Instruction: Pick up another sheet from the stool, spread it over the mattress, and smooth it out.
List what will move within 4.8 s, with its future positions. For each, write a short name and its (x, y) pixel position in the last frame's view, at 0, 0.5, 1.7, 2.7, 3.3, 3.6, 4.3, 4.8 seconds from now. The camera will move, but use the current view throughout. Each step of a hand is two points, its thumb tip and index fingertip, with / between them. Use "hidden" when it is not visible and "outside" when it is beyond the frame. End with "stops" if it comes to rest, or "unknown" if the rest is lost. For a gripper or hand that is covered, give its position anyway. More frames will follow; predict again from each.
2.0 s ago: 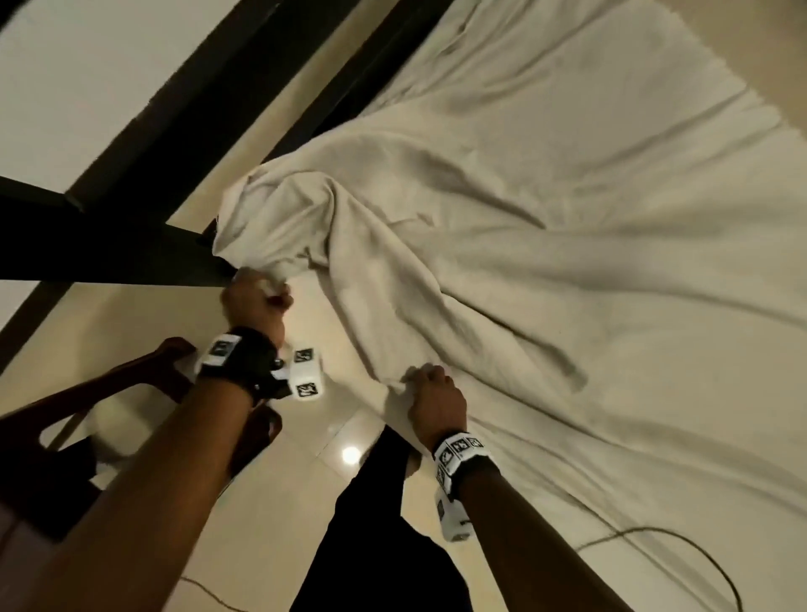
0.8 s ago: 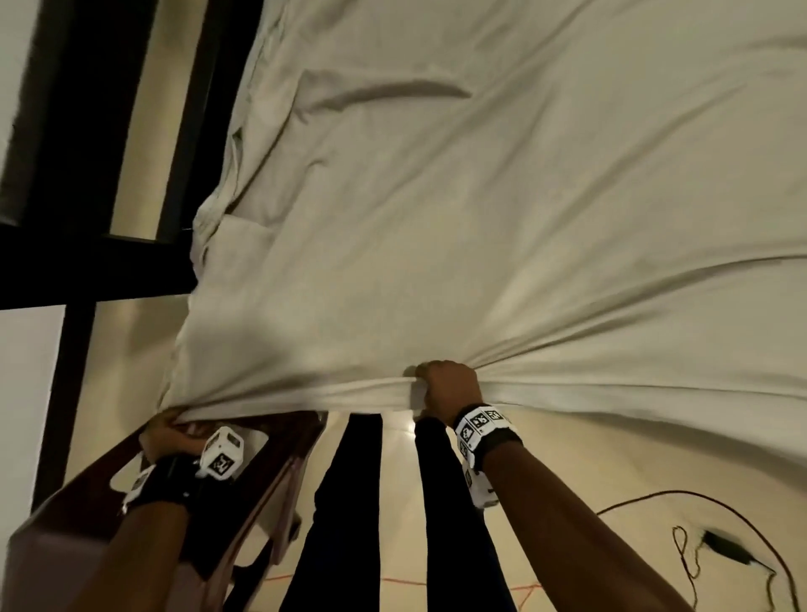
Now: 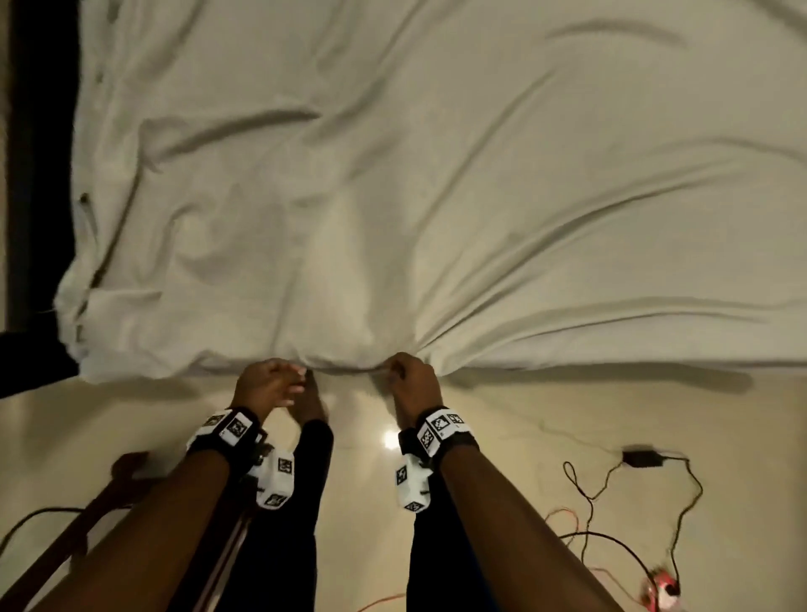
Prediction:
off-white bed sheet: (479, 177) (575, 208) (659, 251) (649, 207) (559, 181) (453, 144) (275, 84) (246, 90)
left hand: (301, 375)/(303, 373) (502, 379)/(492, 351) (540, 317)/(552, 325) (566, 339)/(552, 337) (478, 316)/(476, 320) (250, 302)/(233, 291) (57, 255)/(11, 244) (75, 294)/(35, 272)
right hand: (392, 375)/(383, 371) (570, 347)/(574, 363) (629, 386)/(620, 376) (690, 347)/(669, 350) (592, 332)/(595, 343) (410, 279)/(410, 279) (117, 268)/(137, 268) (127, 301)/(123, 273)

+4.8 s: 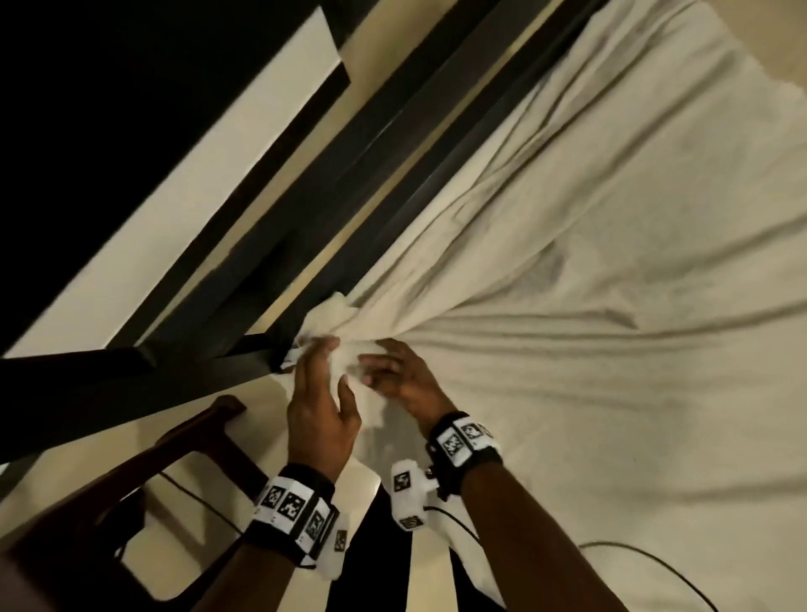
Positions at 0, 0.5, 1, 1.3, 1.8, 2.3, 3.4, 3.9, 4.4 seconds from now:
off-white bed sheet: (630, 322) (592, 297) (563, 290) (553, 296) (526, 295) (521, 273) (509, 275) (521, 276) (532, 278)
left hand: (341, 376)/(332, 341) (351, 419)/(306, 361) (247, 409)/(228, 413) (244, 410)/(241, 431) (209, 428)/(228, 439) (235, 417)/(238, 446) (286, 406)/(297, 409) unknown
right hand: (362, 388)/(374, 350) (363, 385)/(358, 360) (365, 335)/(362, 336) (351, 382)/(344, 375) (341, 376)/(351, 363) (313, 350)/(346, 337) (304, 342)/(330, 317) unknown

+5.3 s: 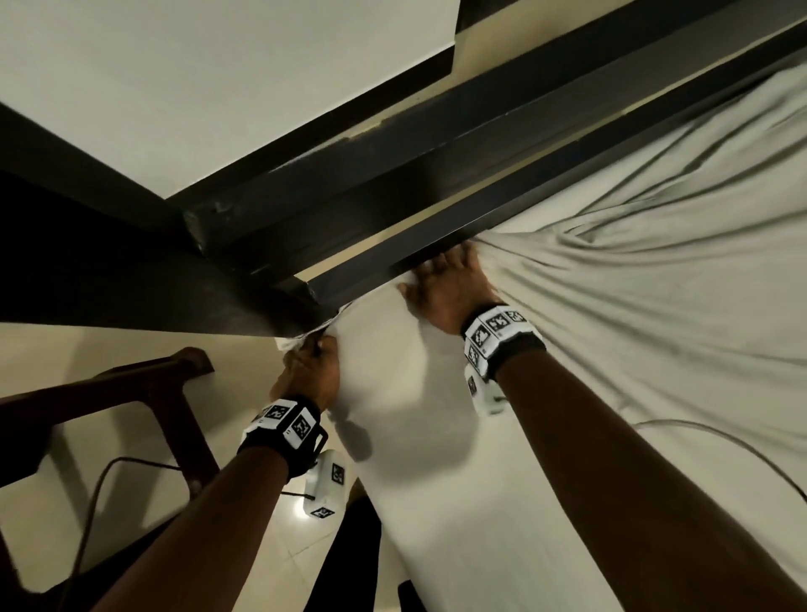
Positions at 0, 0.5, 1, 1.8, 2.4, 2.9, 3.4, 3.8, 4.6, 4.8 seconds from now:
off-white bed sheet: (656, 322) (705, 315) (741, 303) (745, 306) (717, 270) (657, 306) (631, 332) (574, 357) (547, 348) (546, 360)
left hand: (323, 339)/(322, 336) (428, 369)/(412, 351) (517, 342)/(530, 280) (529, 221)/(505, 227) (529, 245)/(502, 218) (423, 337)/(395, 289) (393, 297)/(384, 279) (328, 374)/(322, 344) (311, 362)/(304, 338) (314, 347)/(313, 340)
right hand: (404, 287)/(414, 263) (508, 280)/(523, 224) (557, 227)/(560, 203) (555, 250)/(553, 222) (530, 185)/(521, 183) (466, 324)/(456, 275) (412, 303)/(442, 243) (412, 316)/(451, 277) (302, 348)/(319, 329) (303, 350)/(319, 331)

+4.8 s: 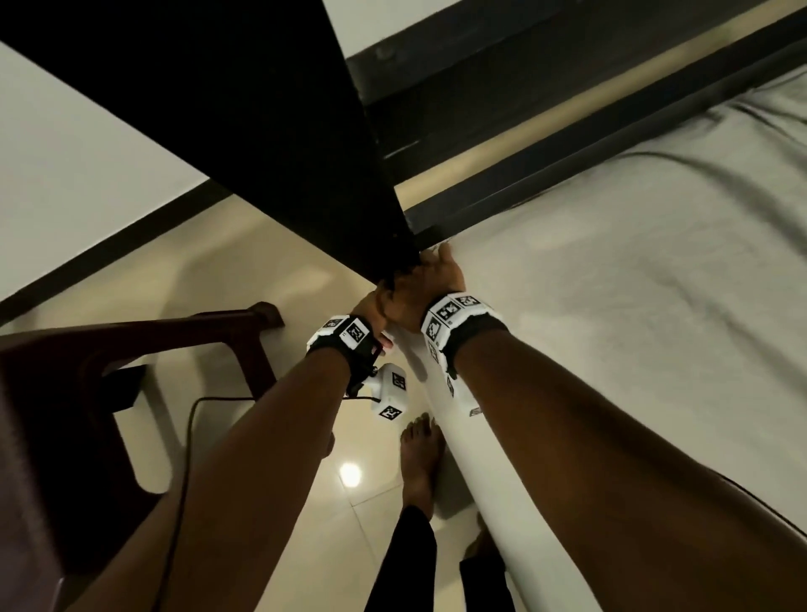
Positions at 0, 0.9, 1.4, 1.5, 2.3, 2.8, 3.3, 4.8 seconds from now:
off-white bed sheet: (656, 315) (640, 380) (609, 380) (610, 379) (591, 355) (616, 351) (637, 340) (678, 402)
left hand: (392, 298)/(389, 294) (390, 284)/(404, 288) (384, 298)/(392, 298) (384, 297)/(386, 298) (384, 306)/(402, 303) (398, 292)/(419, 294) (406, 295)/(423, 297) (384, 308)/(382, 298)
right hand: (388, 295)/(401, 280) (391, 413)/(394, 390) (438, 391)/(427, 354) (445, 395)/(438, 356) (444, 455)/(422, 435) (451, 419)/(503, 375) (448, 386)/(516, 296) (464, 397)/(519, 307)

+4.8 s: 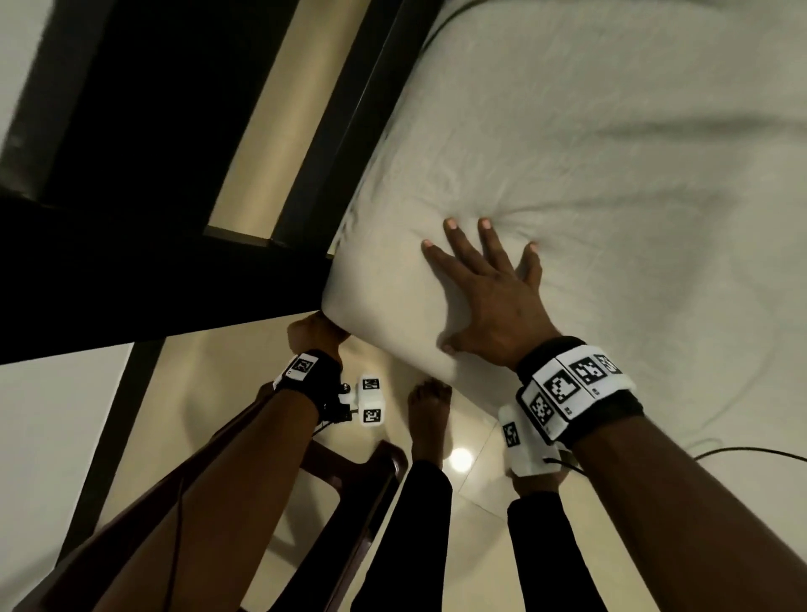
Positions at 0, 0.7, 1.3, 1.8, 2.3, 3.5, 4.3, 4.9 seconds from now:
off-white bed sheet: (630, 215) outside (761, 294) (661, 297) (647, 291) (613, 282) outside outside
left hand: (340, 319)/(335, 312) (432, 364)/(454, 362) (455, 400)/(472, 404) (442, 385)/(458, 394) (446, 396)/(459, 405) (448, 366)/(480, 363) (637, 526)/(631, 502) (673, 517)/(669, 512)
right hand: (445, 348)/(432, 238) (603, 444)/(654, 381) (573, 529)/(597, 510) (545, 434)/(557, 428) (554, 464)/(553, 472) (618, 461)/(595, 414) outside outside

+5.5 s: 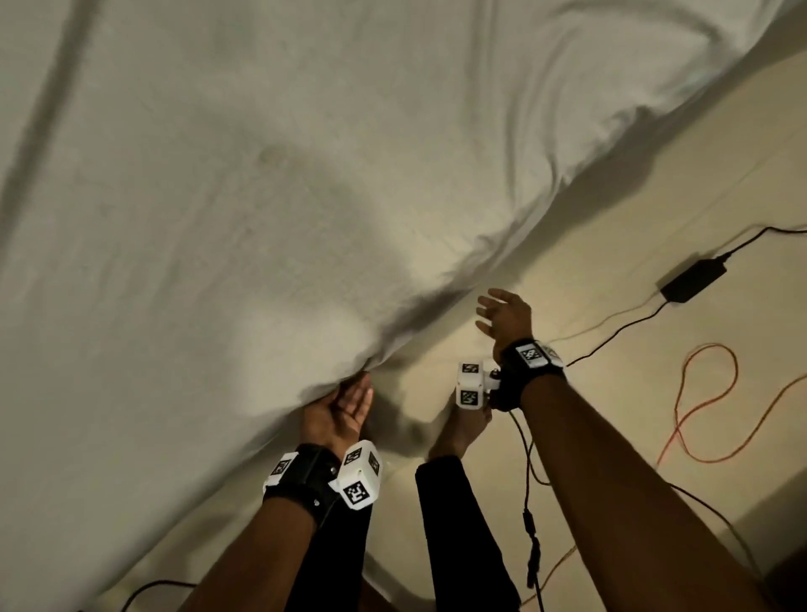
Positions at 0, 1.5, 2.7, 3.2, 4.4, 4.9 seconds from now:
off-white bed sheet: (290, 177) (279, 263) (328, 140) outside outside outside
left hand: (342, 390)/(356, 376) (319, 386)/(321, 355) (321, 383)/(339, 357) (488, 266)/(500, 261) (553, 214)/(561, 198) (585, 183)/(576, 165)
right hand: (494, 310)/(486, 294) (434, 304)/(397, 310) (471, 265)/(454, 288) (633, 219)/(623, 212) (612, 151)/(622, 144) (698, 85)/(703, 78)

